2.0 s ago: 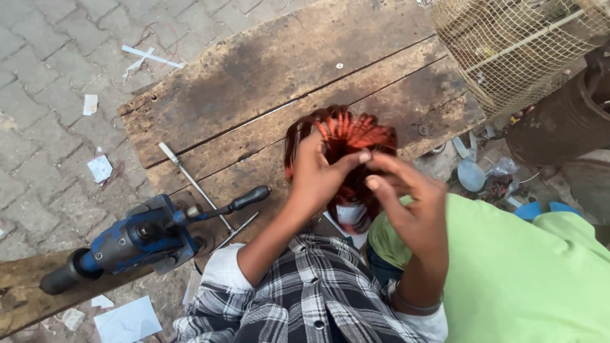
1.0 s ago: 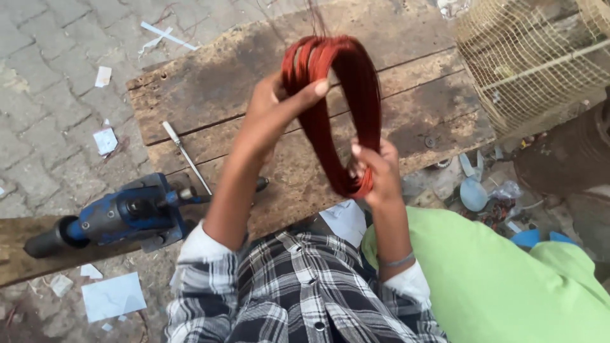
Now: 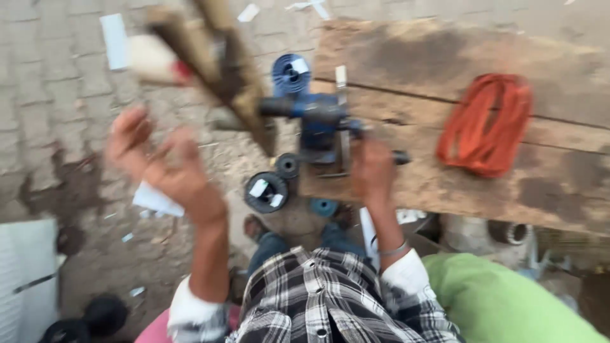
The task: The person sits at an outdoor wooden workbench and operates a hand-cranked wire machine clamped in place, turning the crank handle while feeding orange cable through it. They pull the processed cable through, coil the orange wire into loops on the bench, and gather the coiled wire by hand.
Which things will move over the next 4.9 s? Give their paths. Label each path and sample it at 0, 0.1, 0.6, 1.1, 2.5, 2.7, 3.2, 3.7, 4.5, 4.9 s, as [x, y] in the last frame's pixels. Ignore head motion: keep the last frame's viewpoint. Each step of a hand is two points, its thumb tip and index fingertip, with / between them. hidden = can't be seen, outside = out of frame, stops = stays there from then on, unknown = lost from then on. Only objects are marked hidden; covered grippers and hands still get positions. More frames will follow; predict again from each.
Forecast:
crank handle with black grip: [386, 155] [390, 168] [347, 174] [342, 163] [341, 52] [340, 92] [303, 145] [367, 34] [315, 119] [322, 141]
wooden winding arm with two bobbins: [219, 71] [228, 81] [192, 122] [155, 114] [238, 28] [223, 52] [138, 80] [219, 55] [192, 73] [149, 79]
small copper wire coil: hidden hidden hidden hidden hidden hidden [221, 47] [238, 34] [240, 47] [213, 44]
left hand: [185, 126]/[139, 121] [220, 117]/[160, 94] [219, 201]/[237, 212] [220, 209]/[233, 222] [224, 194]/[235, 212] [222, 194]/[234, 212] [223, 198]/[234, 215] [226, 197]/[238, 213] [230, 197]/[241, 213] [231, 200]/[241, 216]
right hand: [353, 144]/[360, 147] [368, 141]/[372, 143] [345, 125]/[347, 140] [338, 115]/[357, 128] [356, 22]/[358, 25] [355, 76]/[357, 68] [351, 109]/[354, 96] outside [351, 103]/[354, 96] [380, 91]/[376, 82]

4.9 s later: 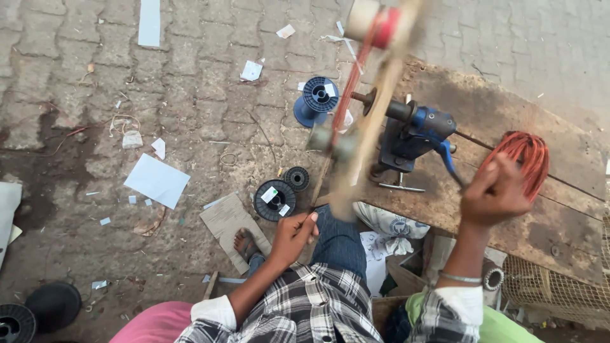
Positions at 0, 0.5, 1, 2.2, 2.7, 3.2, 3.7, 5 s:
crank handle with black grip: [469, 188] [499, 106] [451, 148] [487, 104] [440, 169] [487, 176] [491, 103] [511, 120]
wooden winding arm with two bobbins: [379, 100] [382, 102] [398, 114] [400, 75] [387, 116] [385, 106] [405, 82] [388, 97]
small copper wire coil: [355, 81] [359, 79] [362, 92] [377, 67] [365, 90] [360, 93] [381, 83] [364, 89]
right hand: [500, 161]/[499, 154] [539, 66]/[537, 60] [445, 131]/[448, 135] [515, 79]/[513, 74] [441, 162]/[448, 156] [526, 147]/[522, 144] [517, 74]/[512, 77] [560, 85]/[555, 81]

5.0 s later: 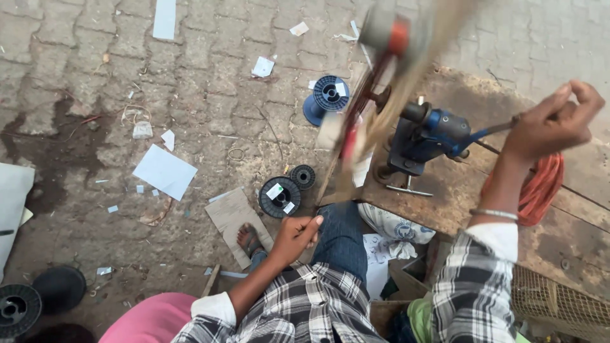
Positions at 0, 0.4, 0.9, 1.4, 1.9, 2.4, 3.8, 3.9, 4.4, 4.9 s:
crank handle with black grip: [519, 122] [477, 130] [450, 192] [523, 148] [484, 133] [450, 194] [447, 185] [452, 196] [530, 140] [473, 145]
wooden winding arm with two bobbins: [396, 95] [391, 103] [400, 83] [394, 116] [404, 87] [411, 85] [418, 80] [392, 106] [399, 102] [406, 93]
small copper wire coil: [372, 86] [373, 82] [378, 81] [372, 93] [385, 78] [384, 83] [394, 73] [374, 92] [380, 84] [381, 85]
right hand: [572, 87]/[567, 84] [478, 108]/[482, 104] [454, 184]/[457, 179] [578, 113]/[573, 104] [484, 110]/[487, 107] [455, 185]/[456, 180] [449, 181]/[454, 172] [457, 187]/[463, 177] [582, 107]/[581, 100] [469, 121]/[475, 115]

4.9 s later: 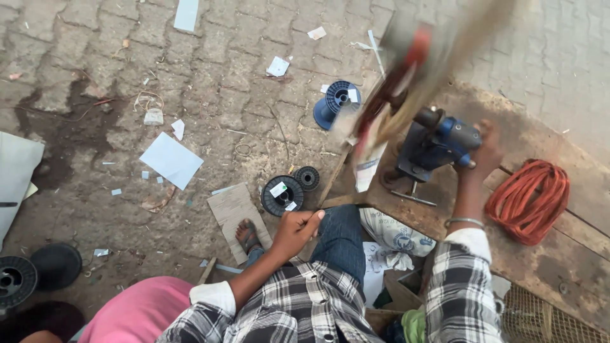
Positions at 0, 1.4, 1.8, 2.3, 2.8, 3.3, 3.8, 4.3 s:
crank handle with black grip: [477, 152] [485, 145] [448, 189] [510, 185] [499, 129] [447, 184] [510, 183] [501, 131]
wooden winding arm with two bobbins: [415, 95] [423, 84] [405, 110] [423, 85] [405, 116] [405, 110] [422, 86] [424, 126]
small copper wire coil: [391, 86] [405, 77] [385, 97] [405, 74] [387, 90] [384, 97] [401, 77] [393, 106]
right hand: [475, 128]/[481, 122] [492, 121]/[494, 119] [451, 183]/[453, 178] [558, 170]/[556, 160] [511, 120]/[521, 108] [450, 181]/[455, 174] [561, 157]/[553, 158] [523, 108]/[525, 102]

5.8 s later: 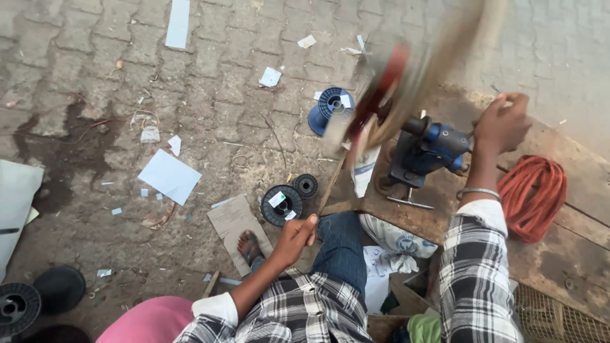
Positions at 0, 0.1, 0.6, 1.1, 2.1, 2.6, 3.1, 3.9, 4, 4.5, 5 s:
crank handle with black grip: [488, 124] [480, 137] [463, 173] [439, 188] stops
wooden winding arm with two bobbins: [415, 91] [395, 112] [440, 107] [373, 135] [393, 105] [409, 60] [358, 108] [384, 100] [369, 121] [365, 119] [383, 116]
small copper wire coil: [378, 95] [376, 92] [388, 106] [351, 117] hidden hidden [359, 94] [359, 110] [359, 112] [354, 108] [348, 105]
left hand: [313, 217]/[308, 244] [317, 215]/[309, 242] [337, 191]/[324, 215] [320, 167]/[291, 126] [367, 114]/[372, 99] [363, 93]/[368, 63] [363, 107]/[360, 74] [353, 94]/[363, 80] [353, 95]/[364, 79] [350, 95]/[358, 80] [371, 237]/[372, 220]
right hand: [504, 96]/[509, 98] [487, 109]/[491, 112] [470, 156]/[473, 153] [385, 183]/[383, 171] [436, 69]/[447, 51] [379, 85]/[374, 51] [366, 81]/[373, 74] [373, 118]/[383, 113] [362, 71]/[374, 63] [365, 81]/[378, 73] [457, 330]/[438, 329]

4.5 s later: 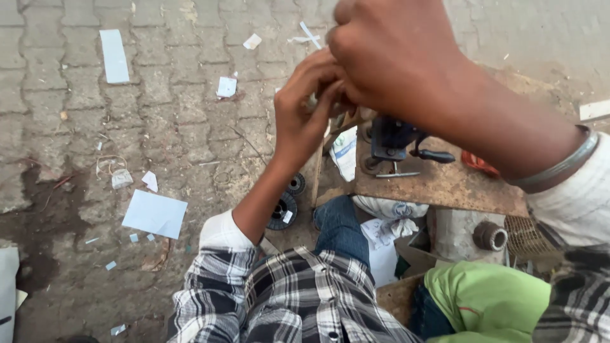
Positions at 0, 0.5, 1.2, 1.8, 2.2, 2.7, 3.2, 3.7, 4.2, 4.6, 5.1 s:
wooden winding arm with two bobbins: [357, 105] [379, 99] [379, 99] [379, 99] [379, 99] [366, 115] [361, 75] stops
small copper wire coil: [343, 97] [337, 95] [337, 95] [337, 95] [337, 95] [331, 121] [314, 88] [289, 94] [326, 191] [347, 202] [356, 201]
left hand: [335, 85]/[340, 68] [423, 223]/[413, 205] [399, 140]/[380, 134] [323, 127]/[326, 128] [309, 118]/[314, 121] [356, 88]/[351, 87] [368, 35]/[331, 51] [287, 6]/[286, 43] [333, 142]/[325, 162] [344, 198]/[344, 195] [358, 195]/[354, 191]
right hand: [350, 68]/[361, 57] [514, 281]/[497, 286] [443, 296]/[427, 288] [386, 121]/[385, 124] [385, 118]/[389, 122] [339, 168]/[342, 174] [319, 122]/[302, 113] [293, 128]/[290, 122] [350, 170]/[341, 173] [358, 199]/[361, 194] [361, 185]/[364, 188]

